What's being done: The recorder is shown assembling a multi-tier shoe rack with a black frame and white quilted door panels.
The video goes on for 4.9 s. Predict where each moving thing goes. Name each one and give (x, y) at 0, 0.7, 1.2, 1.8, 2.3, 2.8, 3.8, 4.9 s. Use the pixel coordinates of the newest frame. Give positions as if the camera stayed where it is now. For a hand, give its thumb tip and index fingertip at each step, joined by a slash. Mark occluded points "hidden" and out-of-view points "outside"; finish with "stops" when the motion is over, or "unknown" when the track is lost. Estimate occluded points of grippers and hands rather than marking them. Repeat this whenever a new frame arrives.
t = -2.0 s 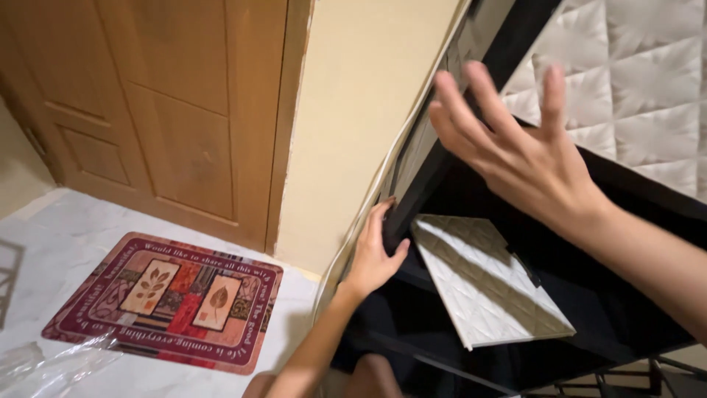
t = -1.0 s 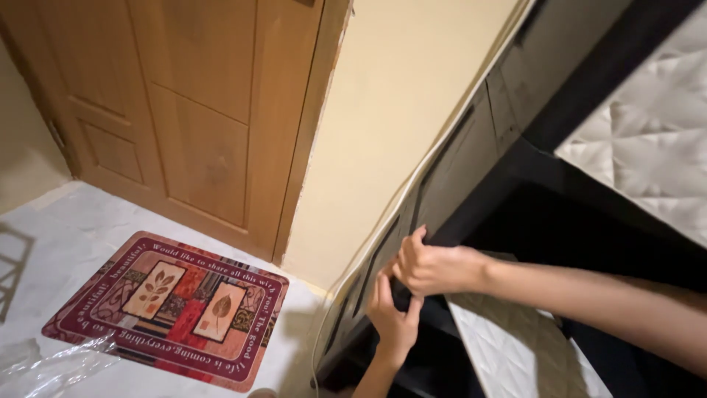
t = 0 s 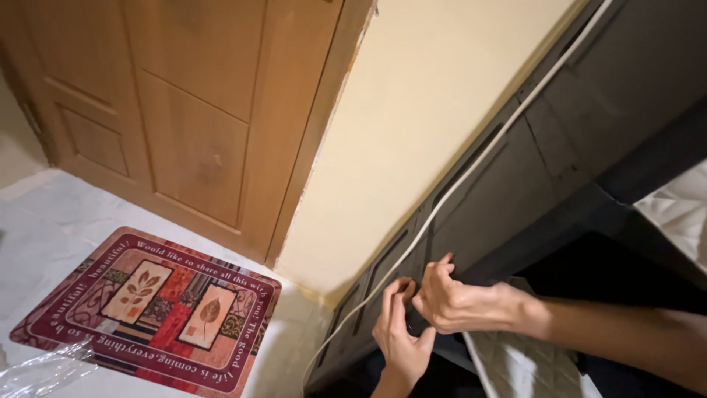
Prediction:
white quilted door panel with black handle: (524, 359) (524, 359) (524, 359) (525, 344) (531, 364) (534, 340) (616, 317) (617, 302)
white quilted hinged cabinet door: (679, 216) (679, 216) (679, 216) (679, 216) outside outside outside outside
left hand: (431, 318)/(411, 283) (434, 322)/(410, 285) (435, 319)/(408, 282) (452, 325)/(443, 284) outside (701, 225)/outside (617, 188)/outside (626, 230)/outside
right hand: (433, 293)/(439, 276) (439, 289)/(441, 277) (438, 293)/(433, 276) (562, 334)/(597, 321) (572, 343)/(575, 326) (606, 371)/(610, 369) (658, 377)/(674, 377) (675, 364)/(681, 378)

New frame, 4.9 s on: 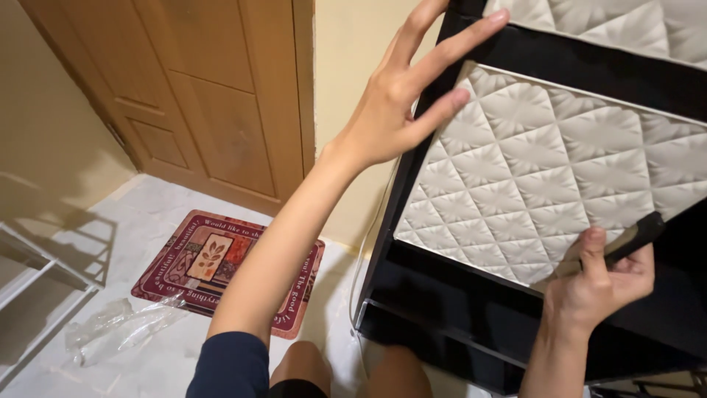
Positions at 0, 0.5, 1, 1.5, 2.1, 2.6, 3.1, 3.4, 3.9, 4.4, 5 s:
white quilted door panel with black handle: (536, 177) (535, 171) (538, 170) (540, 171) (529, 172) (433, 176) (502, 176) (503, 174) (539, 167) (541, 167) (538, 162)
white quilted hinged cabinet door: (608, 24) (608, 24) (608, 24) (608, 24) (608, 24) (601, 92) (638, 16) (642, 31) (585, 2) stops
left hand: (458, 91)/(475, 39) (403, 242)/(408, 174) (414, 256)/(414, 248) (402, 232)/(406, 215) (405, 229)/(410, 216) (403, 227)/(410, 215) (397, 231)/(402, 221) (396, 231)/(403, 218) (404, 230)/(409, 220) (406, 231)/(411, 222) (402, 243)/(406, 239)
right hand: (591, 222)/(603, 235) (589, 217)/(596, 231) (592, 215)/(604, 216) (582, 211)/(610, 210) (535, 243)/(590, 226) (475, 146)/(475, 66) (550, 104)/(658, 39) (549, 123)/(644, 64) (439, 220)/(433, 198) (402, 238)/(388, 209) (400, 250)/(390, 221)

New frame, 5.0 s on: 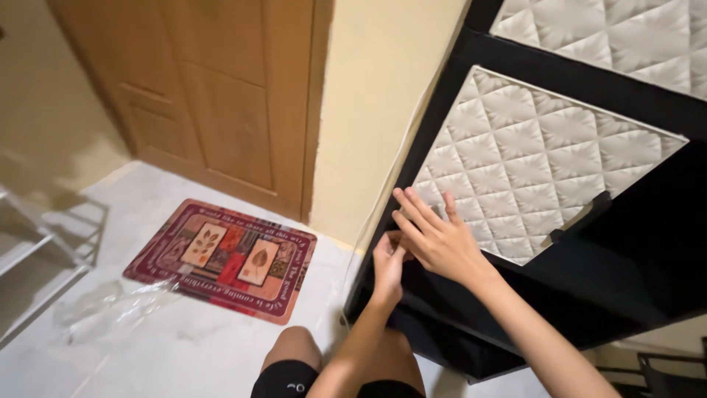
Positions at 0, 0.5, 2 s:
white quilted door panel with black handle: (530, 164) (522, 176) hidden
left hand: (403, 236)/(406, 232) (320, 286)/(289, 259) outside
right hand: (406, 238)/(398, 211) (337, 288)/(342, 251) outside

